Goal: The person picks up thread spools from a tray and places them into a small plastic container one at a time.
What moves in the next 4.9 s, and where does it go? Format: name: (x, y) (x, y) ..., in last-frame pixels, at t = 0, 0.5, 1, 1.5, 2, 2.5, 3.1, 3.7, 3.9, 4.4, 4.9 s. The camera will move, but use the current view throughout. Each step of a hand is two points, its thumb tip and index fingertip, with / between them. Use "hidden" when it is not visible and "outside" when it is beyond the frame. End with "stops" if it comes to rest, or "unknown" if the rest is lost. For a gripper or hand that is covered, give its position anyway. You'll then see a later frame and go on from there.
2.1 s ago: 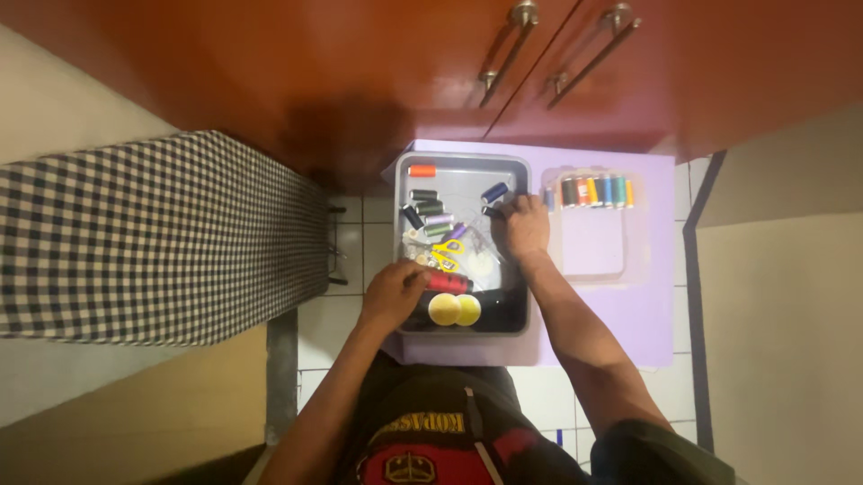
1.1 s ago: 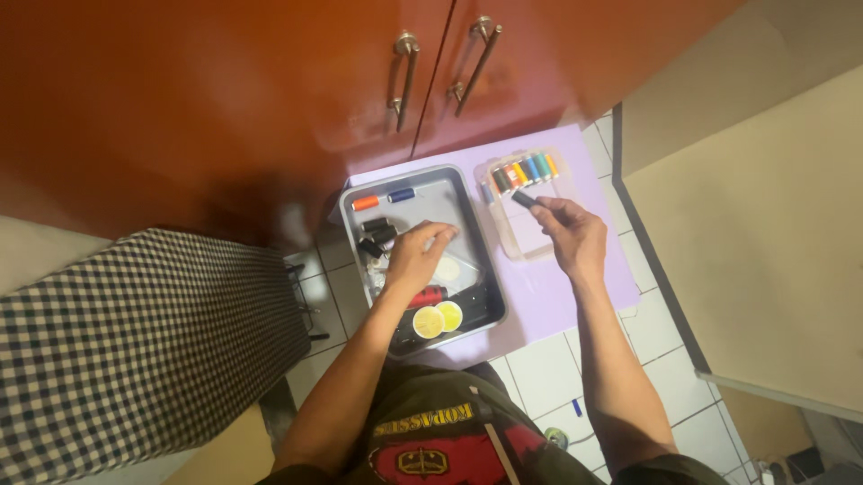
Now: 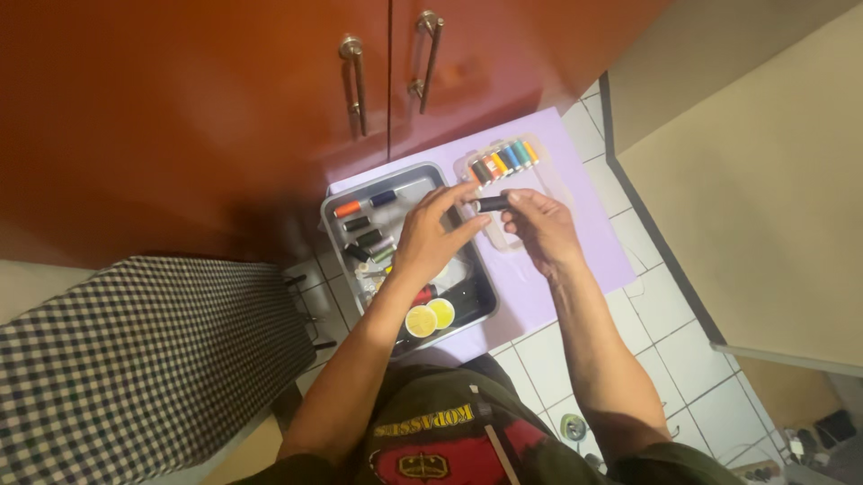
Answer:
black thread spool: (492, 203) (437, 175) (471, 162) (461, 238) (473, 272) (487, 280) (493, 241) (490, 258) (496, 238) (486, 298) (487, 243)
left hand: (483, 224)/(473, 189) (425, 184)/(427, 170) (445, 199)/(457, 196) (429, 191)/(434, 198) (402, 192)/(409, 200) (449, 226)/(451, 233) (472, 250)/(474, 252) (478, 261)/(483, 261) (480, 265)/(478, 271) (473, 264)/(471, 273) (471, 274)/(469, 279)
right hand: (512, 196)/(503, 194) (489, 227)/(488, 225) (480, 173)/(480, 159) (477, 241)/(465, 221) (489, 272)/(480, 260) (508, 274)/(497, 263) (508, 245)/(504, 233) (510, 255)/(502, 242) (512, 245)/(514, 231) (507, 296)/(499, 283) (504, 246)/(500, 233)

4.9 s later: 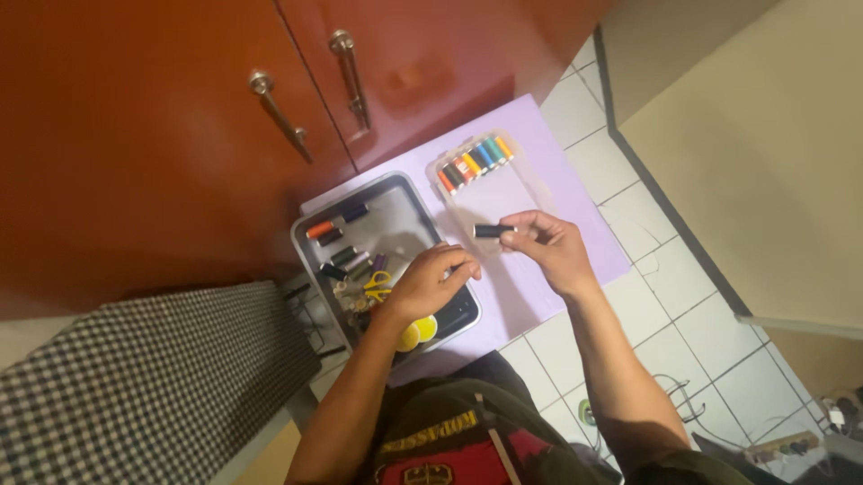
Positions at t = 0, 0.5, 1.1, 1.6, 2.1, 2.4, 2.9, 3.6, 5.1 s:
black thread spool: (492, 230) (482, 269) (490, 150) (481, 147) (483, 139) stops
navy blue thread spool: (355, 213) (355, 213) (355, 213) (355, 213) (206, 199) (251, 190) (250, 204) (350, 238) (432, 221)
left hand: (475, 269)/(474, 274) (462, 254)/(462, 260) (433, 261)/(436, 269) (381, 265)/(383, 265) (347, 277)/(349, 276) (339, 275)/(341, 272) (394, 208)/(396, 203) (403, 215)/(407, 220) (430, 224)/(434, 228)
right hand: (507, 236)/(503, 224) (498, 270)/(491, 260) (491, 155)/(501, 150) (476, 154)/(482, 143) (347, 201)/(341, 188) (365, 186)/(362, 171) (403, 197)/(400, 181) (444, 218)/(435, 204) (468, 224)/(462, 211)

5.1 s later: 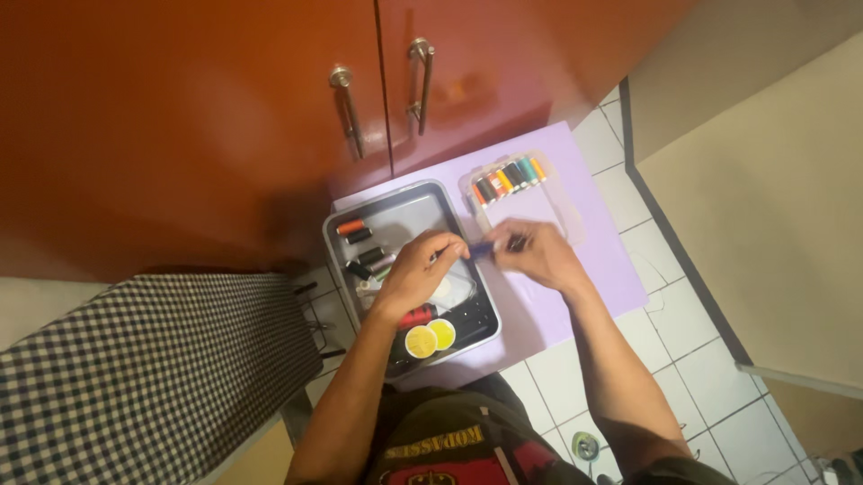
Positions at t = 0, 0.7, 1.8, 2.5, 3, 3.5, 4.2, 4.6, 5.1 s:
navy blue thread spool: (480, 249) (476, 260) (508, 189) (500, 170) (508, 173) stops
orange thread spool: (351, 226) (351, 226) (351, 226) (351, 226) (320, 216) (352, 208) (411, 188) (436, 218) (451, 219)
left hand: (460, 248)/(462, 252) (459, 251)/(460, 251) (445, 262)/(449, 267) (363, 284)/(366, 284) (340, 290)/(343, 288) (344, 279)/(347, 279) (409, 220)/(411, 205) (407, 219)/(412, 221) (427, 234)/(432, 240)
right hand: (495, 252)/(490, 238) (492, 264)/(485, 252) (512, 204)/(519, 195) (473, 184)/(485, 174) (331, 222)/(323, 209) (352, 217)/(359, 207) (425, 188)/(415, 180) (449, 222)/(444, 203) (456, 229)/(450, 212)

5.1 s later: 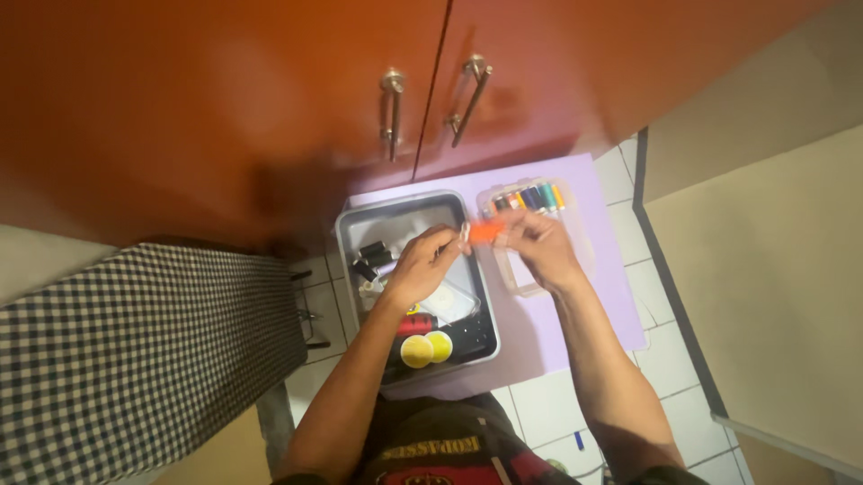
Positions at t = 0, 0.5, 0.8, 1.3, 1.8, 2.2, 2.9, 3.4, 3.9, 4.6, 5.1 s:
orange thread spool: (484, 232) (485, 260) (498, 255) (501, 268) (513, 227) (515, 243) (515, 248) (504, 278) (509, 217) (528, 213) (511, 230)
left hand: (461, 243)/(463, 250) (474, 251)/(475, 254) (481, 254)/(480, 258) (487, 254)/(488, 259) (489, 259)/(489, 266) (488, 261)/(490, 269) (488, 261)/(488, 268) (483, 257)/(484, 260) (476, 251)/(476, 262) (407, 219)/(418, 221) (493, 251)/(496, 222)
right hand: (490, 242)/(485, 225) (501, 258)/(498, 241) (511, 256)/(511, 241) (512, 271)/(509, 254) (522, 244)/(523, 229) (524, 254)/(525, 238) (523, 254)/(526, 241) (518, 280)/(513, 262) (514, 237)/(515, 219) (548, 217)/(542, 207) (530, 235)/(524, 219)

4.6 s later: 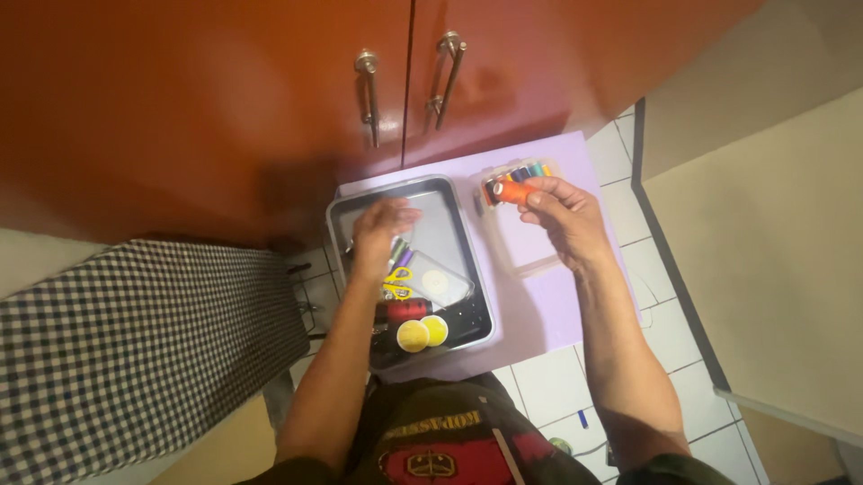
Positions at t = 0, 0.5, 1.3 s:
orange thread spool: (512, 193) (495, 210) (528, 200)
left hand: (393, 203)/(405, 205) (478, 231)/(481, 203) (489, 227)/(486, 184)
right hand: (532, 195)/(526, 186) (513, 213)/(507, 198) (546, 204)/(540, 188)

